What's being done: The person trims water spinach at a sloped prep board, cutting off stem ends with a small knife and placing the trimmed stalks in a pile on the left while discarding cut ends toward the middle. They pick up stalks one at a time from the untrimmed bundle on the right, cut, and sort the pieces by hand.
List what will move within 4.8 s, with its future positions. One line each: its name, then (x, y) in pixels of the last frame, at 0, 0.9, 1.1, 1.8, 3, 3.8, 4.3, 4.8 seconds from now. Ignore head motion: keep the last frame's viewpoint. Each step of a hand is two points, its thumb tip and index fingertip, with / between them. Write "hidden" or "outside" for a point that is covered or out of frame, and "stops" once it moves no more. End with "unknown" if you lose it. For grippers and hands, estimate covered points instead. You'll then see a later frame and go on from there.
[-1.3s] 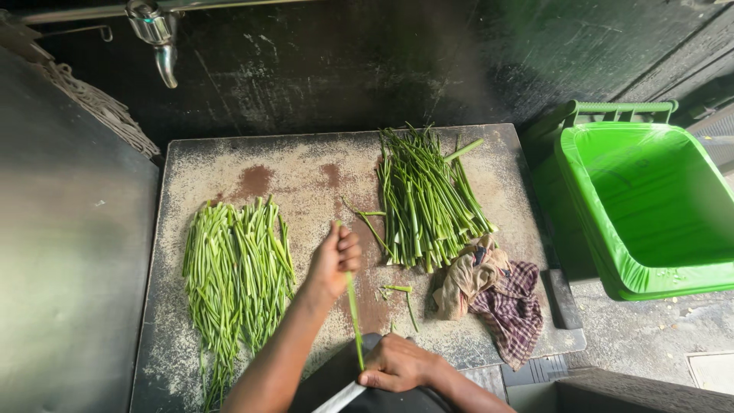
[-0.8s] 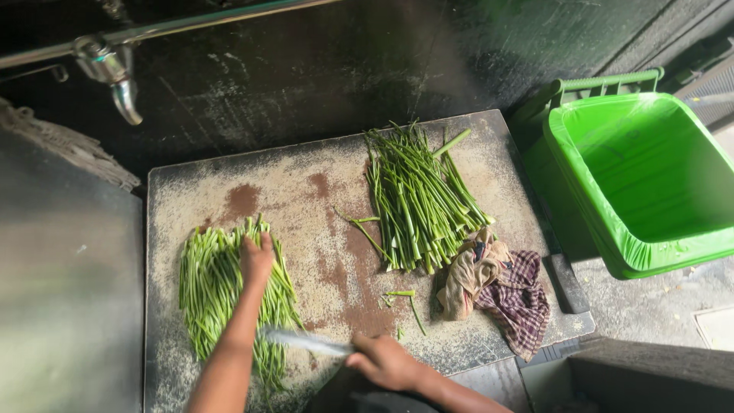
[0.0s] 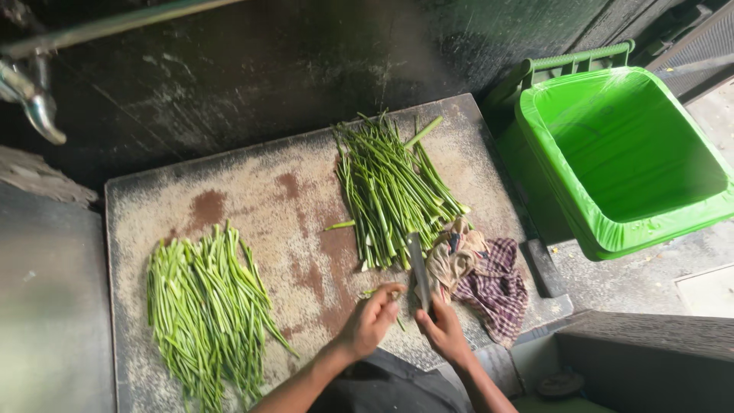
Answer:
small steel knife: (419, 271) (435, 293) (431, 296) (415, 293) (338, 363) outside (380, 343) (398, 314)
green water spinach stalk: (392, 301) (421, 325) (423, 324) (421, 309) (378, 318) (261, 298) hidden hidden
left hand: (395, 301)/(401, 289) (425, 331)/(431, 300) (425, 332)/(433, 307) (422, 320)/(419, 319) (370, 268)/(385, 280) (249, 250)/(265, 263) (317, 250)/(317, 239) (362, 247)/(371, 248)
right hand: (416, 312)/(419, 311) (432, 320)/(421, 310) (431, 319)/(421, 316) (427, 307)/(420, 310) (381, 338)/(396, 337) outside/(344, 404) (405, 365)/(413, 382) (415, 339)/(411, 355)

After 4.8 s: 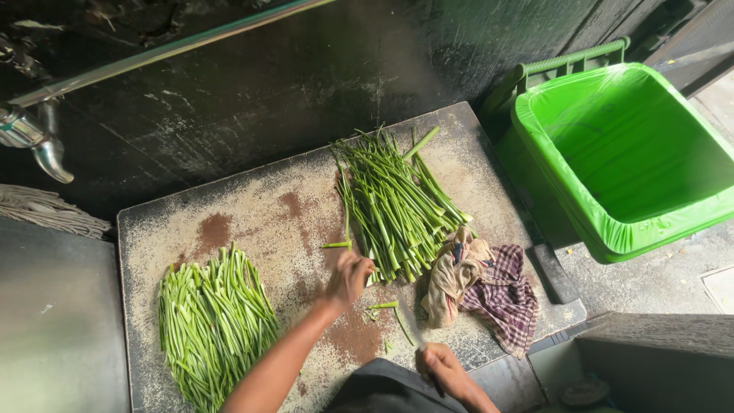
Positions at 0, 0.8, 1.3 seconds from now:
small steel knife: (409, 326) (452, 301) (453, 309)
green water spinach stalk: (347, 229) (443, 336) (444, 335)
left hand: (370, 260)/(378, 260) (441, 347)/(444, 322) (443, 347)/(445, 319)
right hand: (428, 351)/(425, 367) (446, 339)/(444, 327) (454, 332)/(447, 328)

